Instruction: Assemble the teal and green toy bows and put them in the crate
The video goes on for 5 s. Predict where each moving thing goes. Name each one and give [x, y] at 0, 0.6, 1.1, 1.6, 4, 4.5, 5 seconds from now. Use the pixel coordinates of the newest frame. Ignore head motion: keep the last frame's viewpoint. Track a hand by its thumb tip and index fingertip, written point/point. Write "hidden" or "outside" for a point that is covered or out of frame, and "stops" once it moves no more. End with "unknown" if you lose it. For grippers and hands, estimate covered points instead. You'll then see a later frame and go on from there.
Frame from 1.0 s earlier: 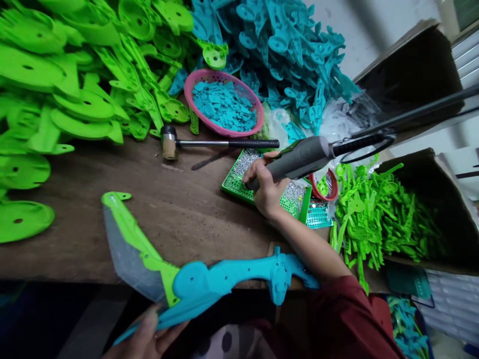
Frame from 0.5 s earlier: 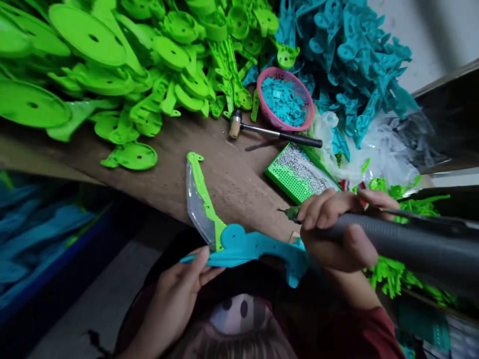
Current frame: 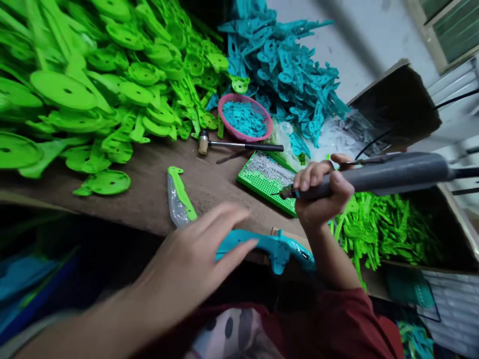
teal and green toy bow: [278, 249] [278, 249] [278, 249] hidden hidden [269, 248] [218, 256]
grey electric screwdriver: [370, 177] [362, 190] [327, 187] [332, 181] [343, 193] [354, 191] [370, 188]
left hand: [253, 247]/[254, 225] [291, 212]/[295, 206] unknown
right hand: [333, 175]/[337, 161] [351, 177]/[357, 176] [315, 180]/[320, 176] [311, 179]/[316, 177] [314, 183]/[318, 181] unknown

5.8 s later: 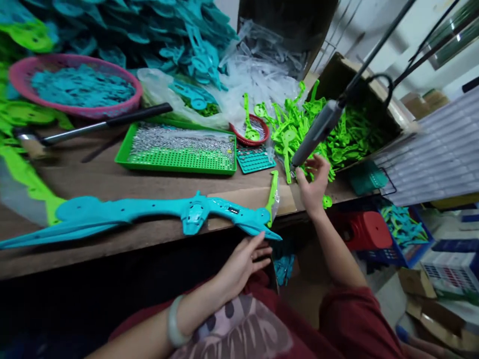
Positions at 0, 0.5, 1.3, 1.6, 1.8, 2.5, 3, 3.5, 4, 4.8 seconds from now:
teal and green toy bow: [195, 212] [195, 210] [193, 213] [193, 213] [193, 213] [193, 210] [194, 206] [196, 202] [200, 209] [195, 212]
clear plastic blade piece: hidden hidden hidden hidden [195, 158] [207, 148] stops
small teal cover piece: hidden hidden hidden hidden hidden hidden hidden [235, 199] [239, 208] [225, 211]
left hand: [269, 233]/[267, 238] [262, 218]/[263, 221] [214, 266]/[221, 260] unknown
right hand: [296, 167]/[308, 157] [259, 191]/[254, 190] [155, 122]/[157, 126] [167, 131]/[168, 136] [188, 131]/[184, 133] [249, 198]/[245, 201] [260, 192]/[257, 195] [273, 193]/[270, 191] [273, 198]/[269, 197] [280, 219]/[279, 227]

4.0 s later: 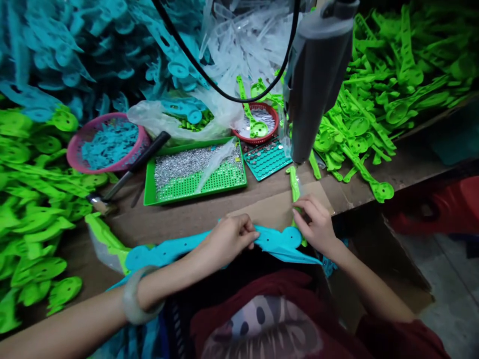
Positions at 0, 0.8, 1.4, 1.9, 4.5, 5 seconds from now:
teal and green toy bow: [217, 239] [212, 245] [206, 264] [203, 258] hidden [190, 236]
grey electric screwdriver: [314, 80] [314, 80] [314, 80] [314, 80] hidden [269, 105]
small teal cover piece: [256, 232] [243, 236] [239, 259] [242, 257] hidden [228, 228]
left hand: [260, 233]/[252, 239] [258, 285]/[262, 270] [283, 291]/[280, 285] [283, 284]/[278, 277] unknown
right hand: [296, 210]/[291, 211] [310, 237]/[311, 244] [293, 242]/[294, 243] [303, 266]/[302, 251] unknown

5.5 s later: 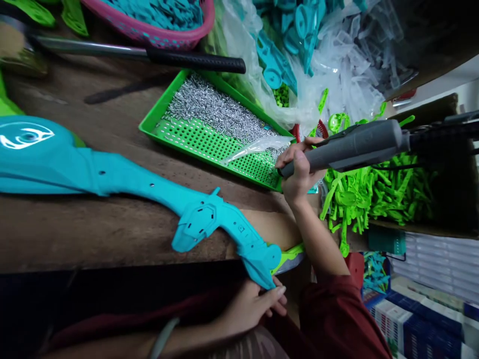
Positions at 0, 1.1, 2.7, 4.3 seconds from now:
grey electric screwdriver: [346, 150] [385, 257] [367, 245] [380, 326]
left hand: [285, 289]/[278, 290] [285, 288]/[280, 291] [286, 289]/[279, 289] [291, 283]/[278, 304]
right hand: [296, 150]/[300, 137] [297, 224]/[317, 195] [268, 241]/[280, 198] [307, 310]/[317, 277]

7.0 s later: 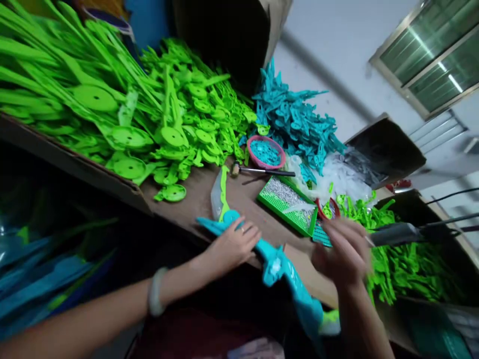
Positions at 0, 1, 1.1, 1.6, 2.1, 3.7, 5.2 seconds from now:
teal and green toy bow: [275, 264] [264, 296] [265, 296] [263, 305] [273, 292] [274, 273] [270, 273]
mallet with black grip: [262, 171] [249, 181] [248, 189] [247, 235] [263, 208] [340, 276] [363, 358]
left hand: [255, 249]/[262, 233] [236, 281]/[248, 267] [237, 280]/[248, 267] [239, 282]/[248, 268] [252, 268]/[256, 260] [228, 267]/[231, 266] [312, 288]/[314, 295]
right hand: [310, 206]/[310, 199] [270, 203]/[258, 189] [263, 213]/[249, 196] [271, 245]/[251, 235] [264, 228]/[261, 214] [344, 310]/[341, 282] outside/[361, 353]

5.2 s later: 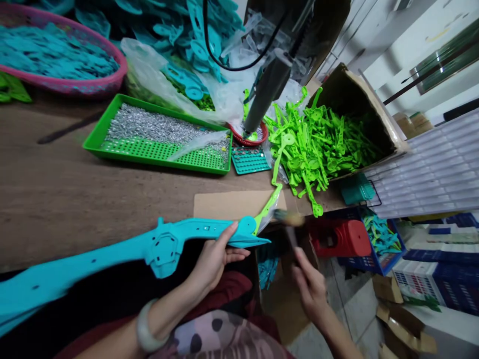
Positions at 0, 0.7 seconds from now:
teal and green toy bow: [164, 248] [177, 272]
mallet with black grip: [295, 249] [185, 187]
left hand: [237, 227]/[242, 231] [251, 256]/[249, 271]
right hand: [296, 270]/[292, 248] [226, 198]/[199, 187]

